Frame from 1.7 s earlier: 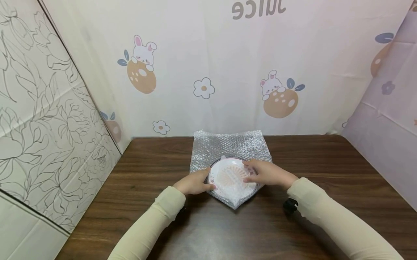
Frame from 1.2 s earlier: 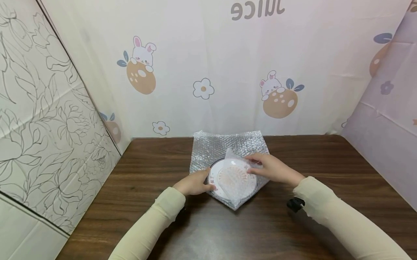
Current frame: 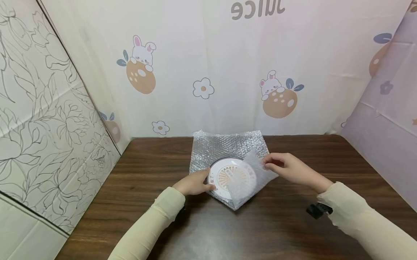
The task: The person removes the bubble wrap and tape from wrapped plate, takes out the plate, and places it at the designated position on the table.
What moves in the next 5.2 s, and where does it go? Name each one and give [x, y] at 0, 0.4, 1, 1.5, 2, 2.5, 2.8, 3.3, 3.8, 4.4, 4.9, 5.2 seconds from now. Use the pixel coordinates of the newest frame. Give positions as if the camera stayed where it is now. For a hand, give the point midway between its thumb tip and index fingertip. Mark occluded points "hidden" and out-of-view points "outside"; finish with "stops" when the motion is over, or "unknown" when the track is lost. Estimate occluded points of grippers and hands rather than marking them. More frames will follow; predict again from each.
clear bubble wrap sheet: [232, 167] [233, 168] [234, 170] [234, 172] [236, 174] [237, 177] stops
right hand: [271, 167] [279, 170] [283, 179] [280, 189] [276, 199] [274, 200] [275, 202] [275, 203] [274, 191] [269, 181] [265, 181] [264, 180]

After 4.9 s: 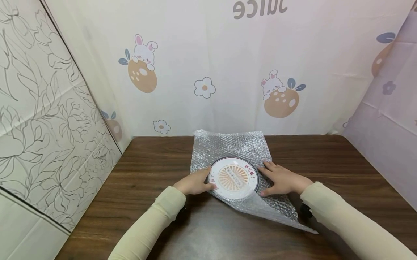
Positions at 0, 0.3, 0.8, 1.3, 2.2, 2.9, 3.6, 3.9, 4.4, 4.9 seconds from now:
left hand: [220, 176] [220, 177] [219, 174] [217, 175] [211, 178] [206, 182] [207, 190] [210, 192] [212, 195] [213, 198]

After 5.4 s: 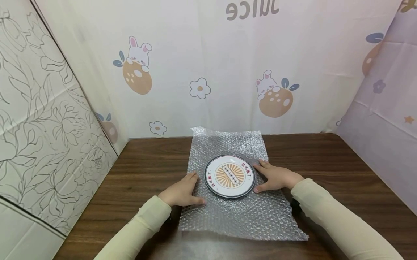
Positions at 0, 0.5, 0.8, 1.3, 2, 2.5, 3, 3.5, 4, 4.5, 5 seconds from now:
white plate with orange sunburst: [229, 176] [229, 176] [229, 176] [229, 176] [229, 176] [229, 176] [230, 176] [230, 177] [231, 176] [235, 169] [246, 165]
left hand: [208, 188] [209, 179] [211, 182] [211, 183] unknown

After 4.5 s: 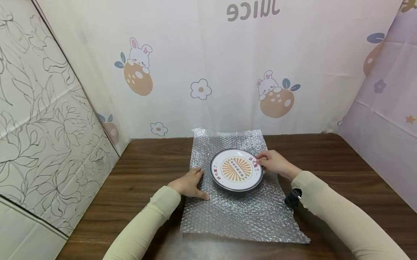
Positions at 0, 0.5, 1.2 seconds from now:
white plate with orange sunburst: [237, 170] [247, 165] [272, 159]
right hand: [263, 161] [274, 157] [300, 153]

